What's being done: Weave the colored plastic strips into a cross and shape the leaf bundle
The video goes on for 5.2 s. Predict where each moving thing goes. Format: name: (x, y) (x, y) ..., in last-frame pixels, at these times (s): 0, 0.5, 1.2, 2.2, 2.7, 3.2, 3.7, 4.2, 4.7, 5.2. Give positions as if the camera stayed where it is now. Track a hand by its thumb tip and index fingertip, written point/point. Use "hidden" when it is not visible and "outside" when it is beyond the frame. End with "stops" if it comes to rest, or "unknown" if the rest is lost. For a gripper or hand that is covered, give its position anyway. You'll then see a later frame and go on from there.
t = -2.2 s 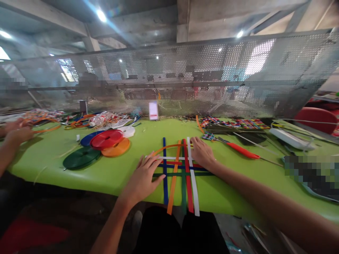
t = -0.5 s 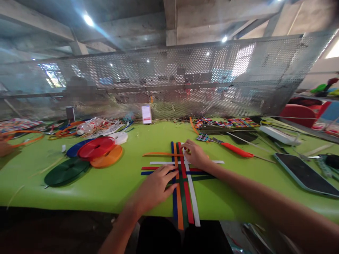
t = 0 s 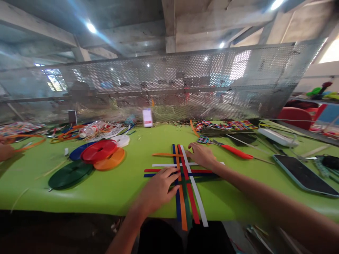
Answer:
orange plastic strip: (184, 156) (200, 157) (212, 159) (216, 159) (213, 158) (215, 158) (215, 157) (220, 164) (220, 165) (225, 168)
left hand: (179, 186)/(182, 175) (179, 187)/(183, 174) (178, 185)/(183, 175) (184, 188)/(185, 172) (182, 175)/(182, 167) (182, 174)/(183, 166) stops
right hand: (187, 150)/(189, 149) (203, 152)/(197, 151) (205, 159)/(200, 160) (186, 157)/(179, 158) (187, 160)/(178, 159) (188, 159)/(185, 162) (188, 161)/(188, 163) (186, 159)/(183, 159) stops

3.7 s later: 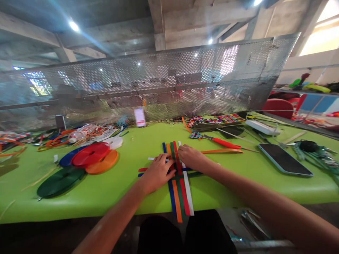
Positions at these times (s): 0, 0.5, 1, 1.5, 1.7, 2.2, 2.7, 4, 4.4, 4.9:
orange plastic strip: (206, 152) (211, 158) (211, 158) (215, 161) (216, 161) (206, 154) (209, 158) (206, 155) (204, 156) (205, 158)
left hand: (175, 171)/(174, 164) (174, 170)/(173, 163) (174, 170)/(173, 161) (174, 171)/(173, 162) (174, 170)/(173, 160) (173, 168)/(173, 161) (173, 168)/(174, 160) (164, 168)/(165, 163) stops
right hand: (181, 158)/(181, 160) (179, 156)/(176, 156) (178, 155)/(176, 158) (179, 157)/(176, 158) (179, 156)/(178, 158) (177, 155)/(175, 155) (178, 155)/(176, 155) (179, 154)/(174, 154) (178, 156)/(172, 156) (173, 160)/(169, 156)

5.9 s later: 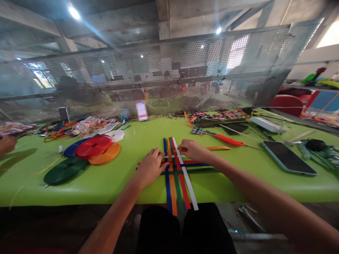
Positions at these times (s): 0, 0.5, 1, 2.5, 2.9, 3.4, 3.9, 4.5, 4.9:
orange plastic strip: (196, 150) (189, 150) (190, 151) (178, 150) (179, 151) (179, 151) (175, 144) (175, 146) (178, 147)
woven cross of colored plastic strips: (174, 163) (174, 163) (175, 163) (173, 162) (175, 163) (173, 161) (172, 153) (172, 153) (175, 155)
left hand: (167, 163)/(166, 156) (167, 162)/(168, 156) (167, 162)/(166, 153) (154, 156)/(156, 150) (158, 170)/(162, 157) (160, 164)/(166, 152) (162, 160)/(166, 150) (163, 161)/(167, 152) (165, 162)/(171, 152)
right hand: (184, 151)/(179, 152) (187, 146)/(179, 146) (189, 150)/(180, 151) (193, 141)/(186, 143) (196, 156)/(190, 145) (190, 162)/(184, 150) (188, 163)/(180, 150) (189, 163)/(178, 146) (187, 161)/(179, 148)

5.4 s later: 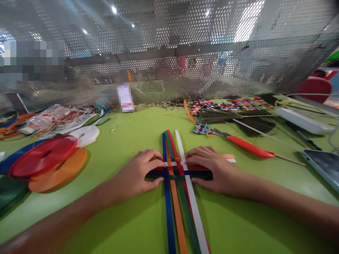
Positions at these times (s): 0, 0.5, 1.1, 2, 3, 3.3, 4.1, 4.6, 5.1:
left hand: (161, 177)/(169, 167) (161, 180)/(170, 168) (166, 183)/(170, 166) (166, 183)/(168, 163) (162, 185)/(167, 168) (162, 184)/(168, 164) (161, 179)/(167, 173) (163, 181)/(166, 173) (166, 182)/(169, 165)

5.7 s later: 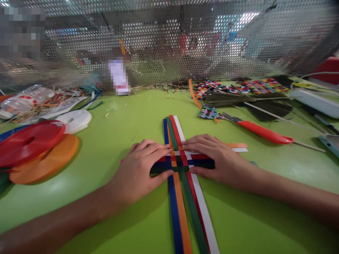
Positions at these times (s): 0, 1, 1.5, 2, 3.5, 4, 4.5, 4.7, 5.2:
dark green leaf bundle: (244, 99) (244, 99) (244, 99) (244, 99) (244, 99) (240, 95) (238, 93) (249, 68) hidden
left hand: (172, 170)/(171, 152) (170, 169)/(170, 151) (170, 170)/(168, 155) (172, 171)/(168, 158) (147, 141)/(148, 142) (149, 130)/(149, 133) (155, 120)/(158, 123) (169, 94)/(176, 84) (212, 54)/(206, 74)
right hand: (188, 167)/(181, 150) (190, 164)/(186, 149) (190, 165)/(185, 151) (191, 165)/(186, 152) (226, 112)/(220, 110) unknown

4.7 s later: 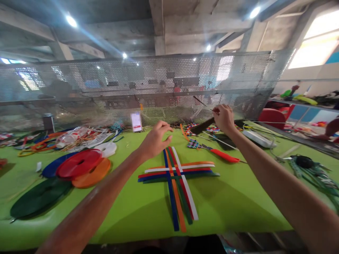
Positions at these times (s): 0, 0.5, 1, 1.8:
dark green leaf bundle: (204, 126) (174, 134) (155, 132) (150, 130)
left hand: (171, 136)/(174, 132) (188, 120)/(187, 127) (174, 121)/(174, 122) (172, 127)/(168, 130)
right hand: (214, 112)/(211, 112) (190, 113)/(189, 112) (176, 128)/(179, 131) (176, 144)/(183, 148)

